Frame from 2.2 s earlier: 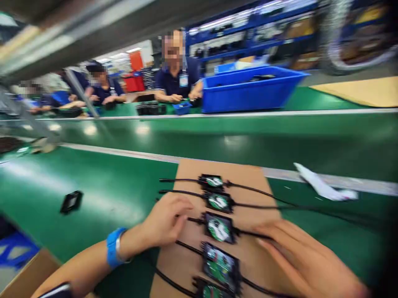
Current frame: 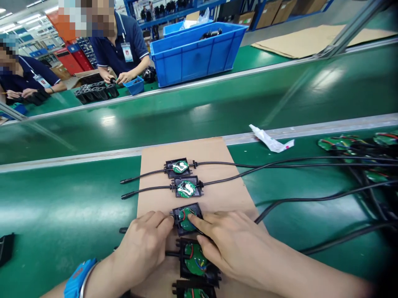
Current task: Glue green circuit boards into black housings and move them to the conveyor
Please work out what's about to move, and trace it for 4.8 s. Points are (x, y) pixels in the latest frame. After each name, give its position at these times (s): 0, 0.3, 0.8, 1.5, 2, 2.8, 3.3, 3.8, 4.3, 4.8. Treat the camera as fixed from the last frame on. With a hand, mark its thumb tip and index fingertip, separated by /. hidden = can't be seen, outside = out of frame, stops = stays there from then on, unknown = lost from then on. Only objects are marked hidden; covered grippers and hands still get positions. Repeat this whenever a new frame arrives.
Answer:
black housing with green circuit board and cables: (187, 219) (189, 217) (193, 221) (191, 217) (193, 220) (192, 225) stops
left hand: (159, 228)/(172, 228) (164, 229)/(171, 231) (184, 234)/(192, 235) (178, 242)/(201, 224) (181, 238)/(200, 218) (164, 191)/(169, 189) (170, 188)/(173, 188) (168, 184)/(172, 187) (163, 190)/(171, 185) (174, 193)/(179, 182)
right hand: (202, 234)/(189, 218) (201, 235)/(191, 221) (223, 241)/(221, 239) (214, 220)/(214, 231) (215, 216)/(209, 222) (214, 192)/(213, 196) (204, 193)/(205, 195) (193, 191)/(194, 195) (193, 196)/(194, 197) (209, 193)/(201, 189)

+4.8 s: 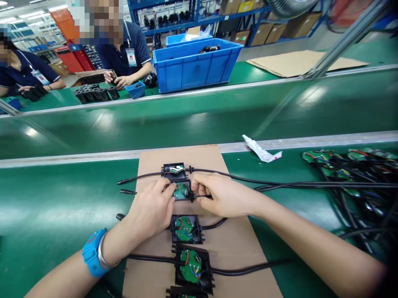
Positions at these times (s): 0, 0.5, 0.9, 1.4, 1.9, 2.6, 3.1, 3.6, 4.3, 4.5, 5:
black housing with green circuit board and cables: (182, 190) (183, 190) (184, 189) (186, 189) (184, 193) (174, 204) stops
left hand: (170, 196)/(176, 186) (171, 200)/(180, 203) (170, 203)/(187, 196) (180, 210)/(194, 194) (184, 212)/(196, 198) (158, 172)/(160, 175) (163, 169)/(164, 170) (160, 172)/(163, 172) (157, 177)/(163, 173) (156, 183)/(168, 170) (172, 181)/(176, 178)
right hand: (204, 198)/(196, 193) (198, 190)/(200, 196) (198, 193)/(196, 196) (199, 185)/(197, 191) (199, 188)/(195, 196) (200, 168)/(198, 172) (190, 177)/(191, 180) (185, 171)/(182, 176) (186, 180)/(184, 183) (185, 181)/(182, 182) (199, 182)/(190, 179)

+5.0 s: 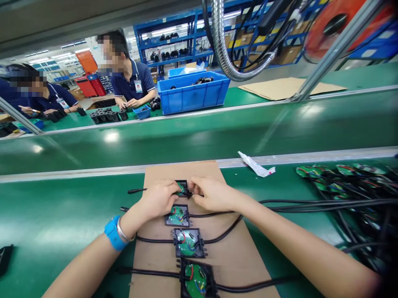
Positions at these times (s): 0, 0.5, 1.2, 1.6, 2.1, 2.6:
black housing with green circuit board and cables: (181, 188) (180, 189) (183, 188) (182, 187) (183, 189) (168, 189)
left hand: (175, 195)/(178, 192) (176, 196)/(178, 198) (176, 196)/(184, 192) (174, 195)/(185, 186) (173, 193)/(184, 185) (164, 188)/(164, 191)
right hand: (199, 196)/(191, 192) (189, 184)/(191, 192) (190, 190)/(194, 195) (194, 187)/(191, 186) (191, 185)/(190, 188) (164, 197)/(168, 195)

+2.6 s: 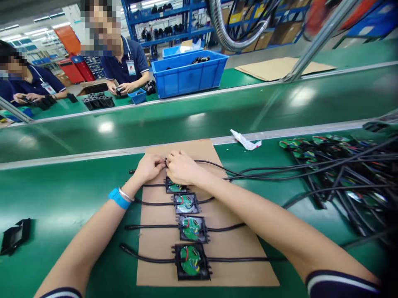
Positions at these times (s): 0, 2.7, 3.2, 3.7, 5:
bunch of black housings with cables: hidden hidden (139, 121) (68, 149) (68, 149)
empty black plastic housing: (16, 236) (16, 236) (16, 236) (16, 236) (21, 243)
left hand: (164, 164)/(165, 166) (144, 100)/(133, 99) (135, 124)/(133, 121) (17, 257)/(10, 247) outside/(72, 285)

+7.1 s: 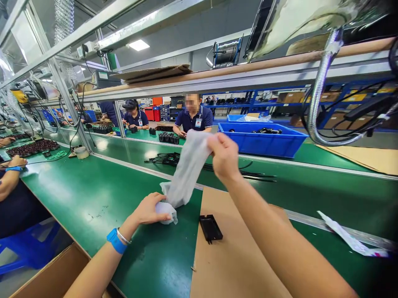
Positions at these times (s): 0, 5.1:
white wrapping sheet with black housings: (187, 170) (247, 196)
white wrapping sheet with black housings: (165, 213) (105, 219)
left hand: (170, 218)/(168, 200) (109, 214)/(114, 194)
right hand: (208, 137)/(212, 147) (179, 176)/(180, 174)

